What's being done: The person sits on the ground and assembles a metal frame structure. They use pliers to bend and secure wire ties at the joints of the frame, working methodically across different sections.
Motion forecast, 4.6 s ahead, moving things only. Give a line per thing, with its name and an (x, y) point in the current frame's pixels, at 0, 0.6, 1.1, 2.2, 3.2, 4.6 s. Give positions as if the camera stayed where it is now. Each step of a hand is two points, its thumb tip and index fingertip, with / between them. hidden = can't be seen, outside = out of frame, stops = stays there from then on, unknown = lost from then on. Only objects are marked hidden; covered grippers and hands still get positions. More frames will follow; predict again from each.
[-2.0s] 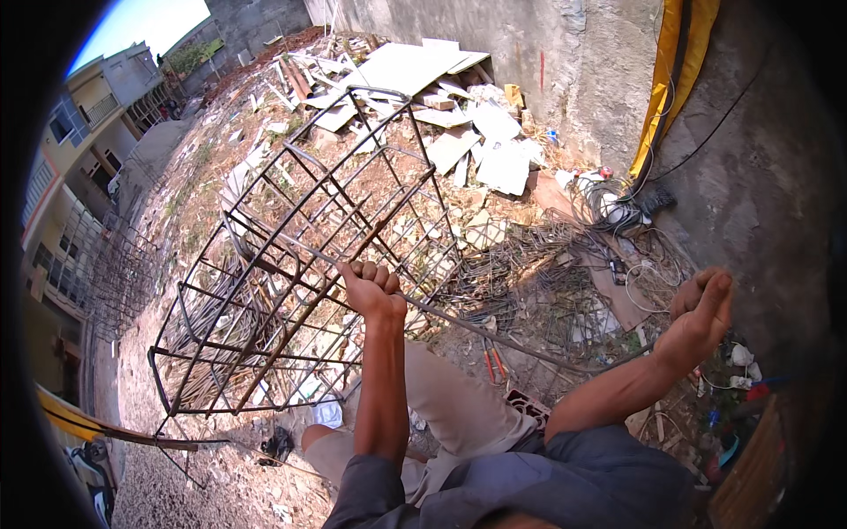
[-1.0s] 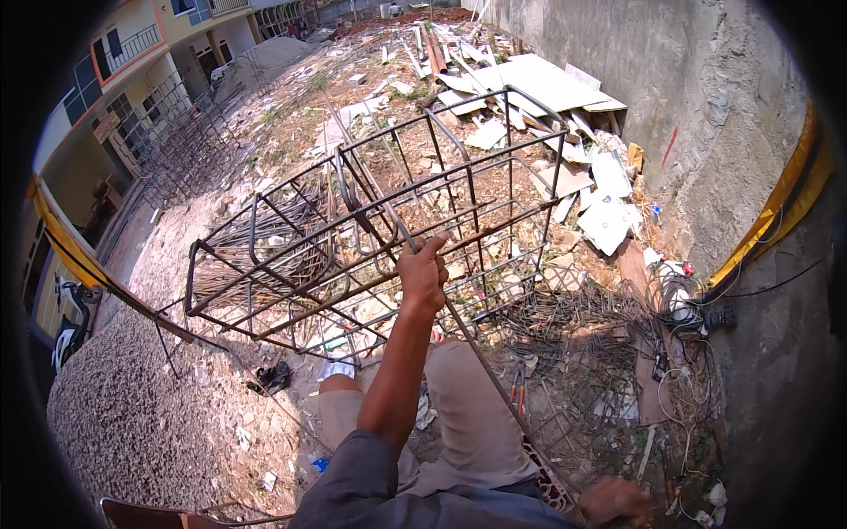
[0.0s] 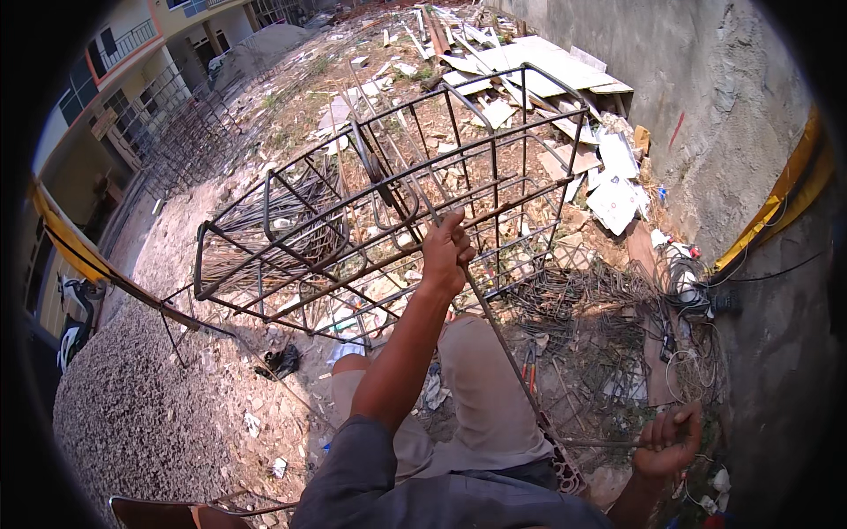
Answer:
long bent steel rebar: (467, 275) (490, 231) (439, 192) (434, 188) (431, 181) (435, 180)
left hand: (456, 212)/(451, 223) (482, 192)/(473, 192) (421, 151)/(427, 153) (433, 177)/(426, 181) (428, 161)/(425, 168) (432, 148)/(425, 161)
right hand: (700, 412)/(679, 419) (671, 206)/(664, 211) (599, 137)/(588, 143) (504, 175)/(537, 156) (495, 179)/(500, 166) (483, 189)/(507, 161)

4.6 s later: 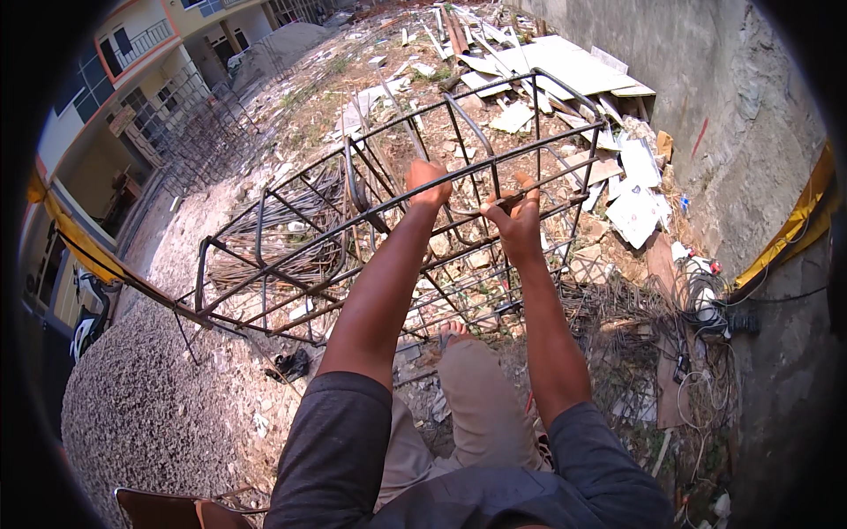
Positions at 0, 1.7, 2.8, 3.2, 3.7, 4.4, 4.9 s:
left hand: (434, 160)/(428, 173) (444, 159)/(430, 175) (443, 164)/(425, 177) (440, 165)/(426, 179) (439, 158)/(425, 174) (451, 161)/(424, 169) (485, 211)/(484, 196)
right hand: (485, 207)/(513, 175) (487, 204)/(510, 176) (500, 193)/(510, 183) (510, 185)/(509, 185) (492, 201)/(500, 186) (493, 198)/(500, 187) (492, 200)/(506, 190)

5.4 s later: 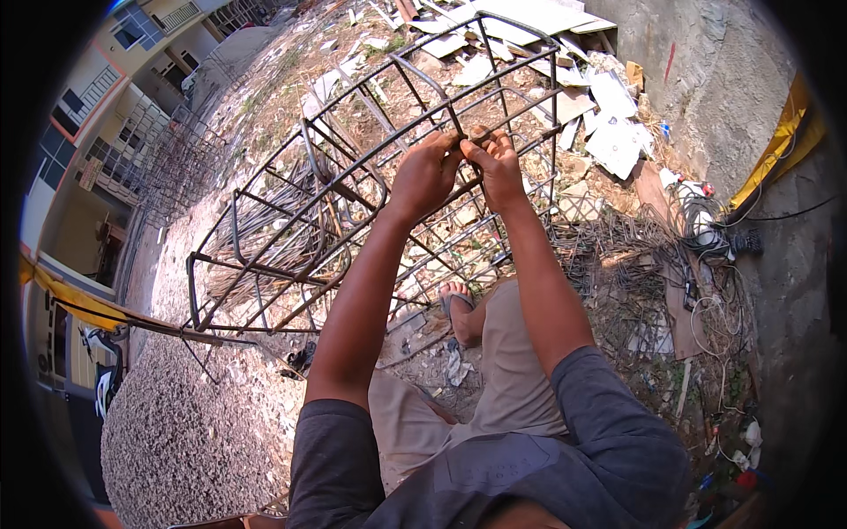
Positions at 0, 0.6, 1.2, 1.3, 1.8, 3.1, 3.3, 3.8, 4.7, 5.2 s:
thin tie wire: hidden hidden hidden hidden hidden hidden hidden hidden (420, 311) (508, 187)
right hand: (466, 144)/(475, 130) (462, 271)/(463, 274) (439, 413)/(439, 410) (439, 409)/(439, 405) (406, 369)/(410, 373) (435, 413)/(436, 410) (434, 410)/(435, 405) (433, 408)/(434, 404) (442, 310)/(431, 310) (534, 194)/(529, 185)

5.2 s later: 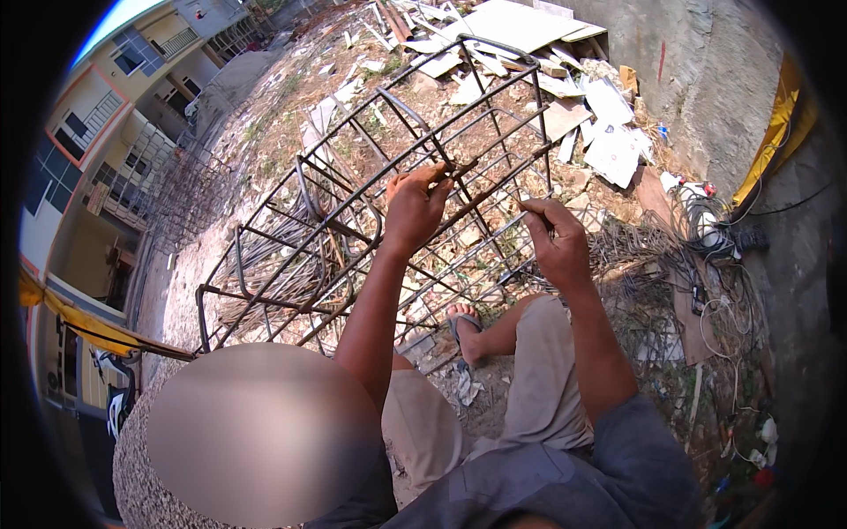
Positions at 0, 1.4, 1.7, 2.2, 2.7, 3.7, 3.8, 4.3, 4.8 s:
thin tie wire: (503, 212) (463, 210) (457, 213) (460, 211) (476, 238) (454, 192) (452, 192) (452, 193) (445, 203)
right hand: (529, 217)/(524, 208) (481, 219)/(473, 217) (474, 218)/(466, 216) (476, 218)/(468, 215) (514, 283)/(505, 284) (462, 203)/(463, 196) (461, 201)/(460, 194) (458, 199)/(458, 194) (472, 151)/(463, 135)

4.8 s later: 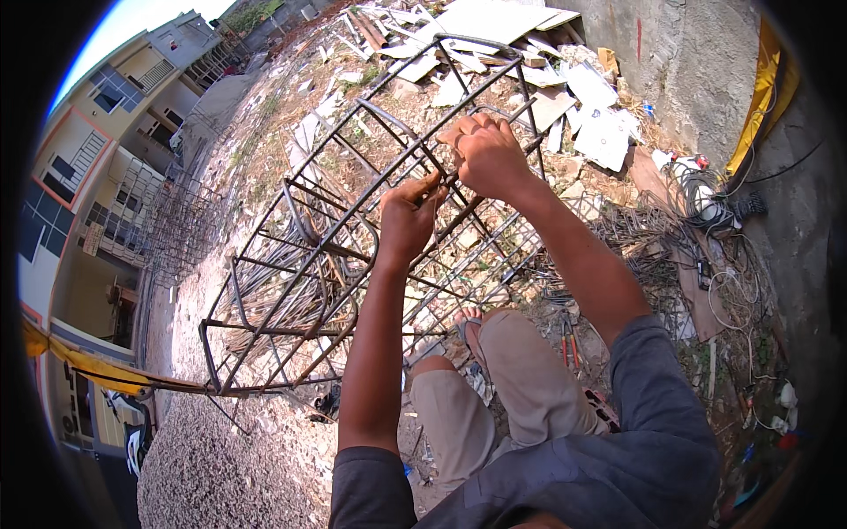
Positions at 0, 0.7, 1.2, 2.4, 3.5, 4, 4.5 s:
thin tie wire: (437, 212) (421, 250) (416, 246) (369, 126) (398, 256) (402, 262) (414, 258)
right hand: (458, 154)/(447, 139) (476, 151)/(466, 149) (464, 182)/(464, 186) (474, 172)/(469, 179) (442, 199)/(456, 195) (432, 191)/(443, 187) (458, 182)/(457, 171)

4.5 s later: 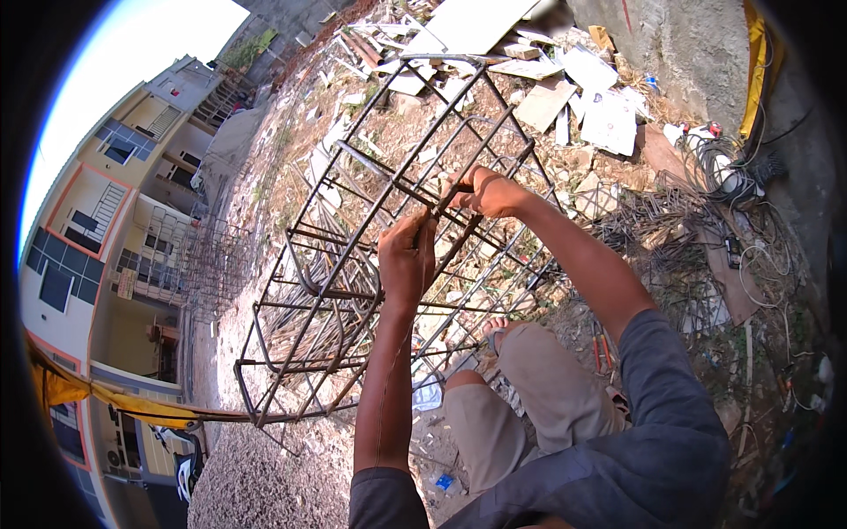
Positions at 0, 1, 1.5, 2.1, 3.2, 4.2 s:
thin tie wire: (421, 288) (437, 222) (447, 216) (451, 214) (454, 205) (446, 214)
left hand: (432, 221)/(427, 214) (430, 231)/(432, 211) (441, 214)/(435, 211) (442, 207)/(444, 208) (448, 207)/(443, 201) (440, 211)/(436, 209)
right hand: (456, 204)/(455, 192) (420, 243)/(467, 226) (460, 209)/(460, 212) (459, 212)/(456, 211) (465, 201)/(460, 216) (455, 218)/(457, 223)

